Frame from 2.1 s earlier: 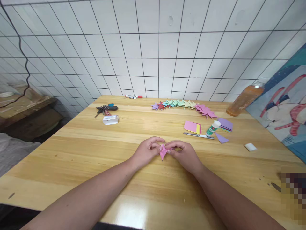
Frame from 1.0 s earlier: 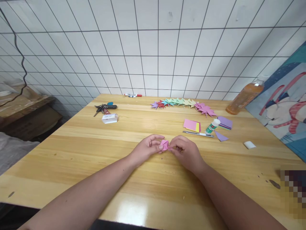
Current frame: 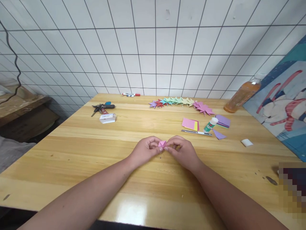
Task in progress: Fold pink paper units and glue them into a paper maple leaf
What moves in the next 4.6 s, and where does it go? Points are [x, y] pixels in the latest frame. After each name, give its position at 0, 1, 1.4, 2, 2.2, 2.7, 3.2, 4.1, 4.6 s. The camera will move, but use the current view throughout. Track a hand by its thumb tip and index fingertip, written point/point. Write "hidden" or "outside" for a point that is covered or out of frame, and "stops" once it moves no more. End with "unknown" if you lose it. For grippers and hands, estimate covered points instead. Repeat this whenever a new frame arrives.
left hand: [166, 149]/[164, 145] [165, 145]/[163, 150] [165, 144]/[165, 148] [166, 152]/[161, 156] [165, 150]/[162, 153] [161, 146]/[161, 151] [160, 147]/[161, 150] [163, 150]/[162, 155] [168, 157]/[166, 146]
right hand: [166, 147]/[165, 146] [166, 144]/[165, 146] [166, 144]/[168, 134] [164, 147]/[164, 134] [165, 146]/[166, 135] [165, 146]/[167, 137] [165, 144]/[165, 148] [162, 149]/[161, 150] [166, 144]/[166, 146]

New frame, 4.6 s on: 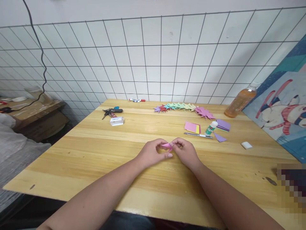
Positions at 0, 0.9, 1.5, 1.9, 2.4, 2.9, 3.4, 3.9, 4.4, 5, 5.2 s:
left hand: [172, 156]/[170, 146] [171, 151]/[169, 151] [169, 149]/[167, 146] [165, 146]/[163, 148] [167, 146]/[169, 146] [167, 146]/[169, 146] [167, 148]/[169, 148] [166, 148]/[168, 149] [167, 143]/[166, 142] stops
right hand: [171, 144]/[170, 146] [169, 144]/[171, 149] [170, 143]/[170, 148] [169, 149]/[167, 145] [169, 148]/[166, 143] [169, 148]/[169, 136] [171, 148]/[167, 143] [171, 148]/[167, 147] [172, 145]/[173, 147] [175, 148]/[167, 143] [173, 149]/[165, 143]

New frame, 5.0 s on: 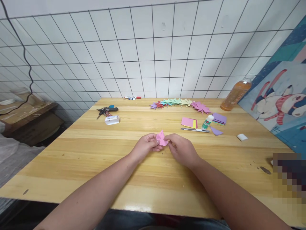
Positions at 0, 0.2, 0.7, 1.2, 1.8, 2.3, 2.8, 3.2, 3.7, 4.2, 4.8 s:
left hand: [162, 140]/[162, 140] [162, 140]/[162, 140] [162, 141]/[160, 140] [163, 142]/[161, 140] [165, 143]/[162, 142] [167, 146]/[164, 145] [167, 147]/[164, 146] [168, 147]/[165, 146] [167, 146]/[163, 140] [167, 147]/[165, 136] [165, 144]/[163, 147]
right hand: [171, 144]/[163, 139] [170, 145]/[161, 140] [170, 144]/[162, 141] [169, 143]/[163, 142] [167, 143]/[165, 140] [166, 145]/[166, 144] [165, 144]/[167, 145] [166, 143]/[168, 147] [163, 146]/[164, 141] [164, 145]/[167, 147] [165, 145]/[169, 147]

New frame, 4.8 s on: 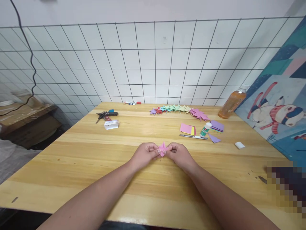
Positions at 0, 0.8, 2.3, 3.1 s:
folded pink paper unit: [163, 150] [166, 156] [153, 133] [153, 134]
pink paper sheet: [185, 129] [185, 129] [183, 127] [166, 139]
left hand: [164, 151]/[161, 154] [165, 158]/[164, 162] [153, 136]/[152, 143] [153, 138]/[165, 147]
right hand: [164, 151]/[167, 153] [163, 150]/[167, 153] [185, 130]/[184, 125] [174, 144]/[166, 141]

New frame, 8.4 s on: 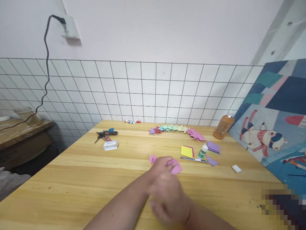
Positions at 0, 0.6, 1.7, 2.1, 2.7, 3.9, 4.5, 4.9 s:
pink paper sheet: [175, 167] [159, 174] [160, 173] [161, 172] [162, 173] [163, 173] [163, 165] [164, 165]
left hand: [176, 165]/[172, 168] [159, 168]/[159, 168] [161, 171]/[164, 176] [163, 174]/[166, 175] [161, 172]/[162, 181] [162, 175]/[160, 185] [159, 168]/[159, 178] [160, 168]/[160, 176]

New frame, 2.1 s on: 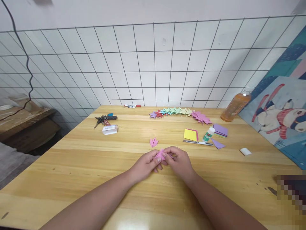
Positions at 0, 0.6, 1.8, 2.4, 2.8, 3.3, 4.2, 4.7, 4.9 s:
pink paper sheet: [161, 155] [162, 156] [163, 156] [163, 149] [164, 148] [159, 146] [166, 148] [169, 147] [164, 151]
left hand: [163, 157]/[166, 158] [161, 155]/[162, 164] [162, 158]/[160, 167] [159, 151]/[159, 161] [160, 151]/[160, 159] [156, 149]/[156, 157] [161, 153]/[160, 161] [157, 150]/[159, 156] [157, 150]/[160, 156]
right hand: [165, 154]/[163, 154] [164, 153]/[163, 155] [165, 153]/[164, 155] [159, 155]/[160, 154] [164, 152]/[166, 154] [166, 151]/[166, 148] [165, 150]/[167, 153] [168, 149]/[170, 153] [164, 153]/[166, 155]

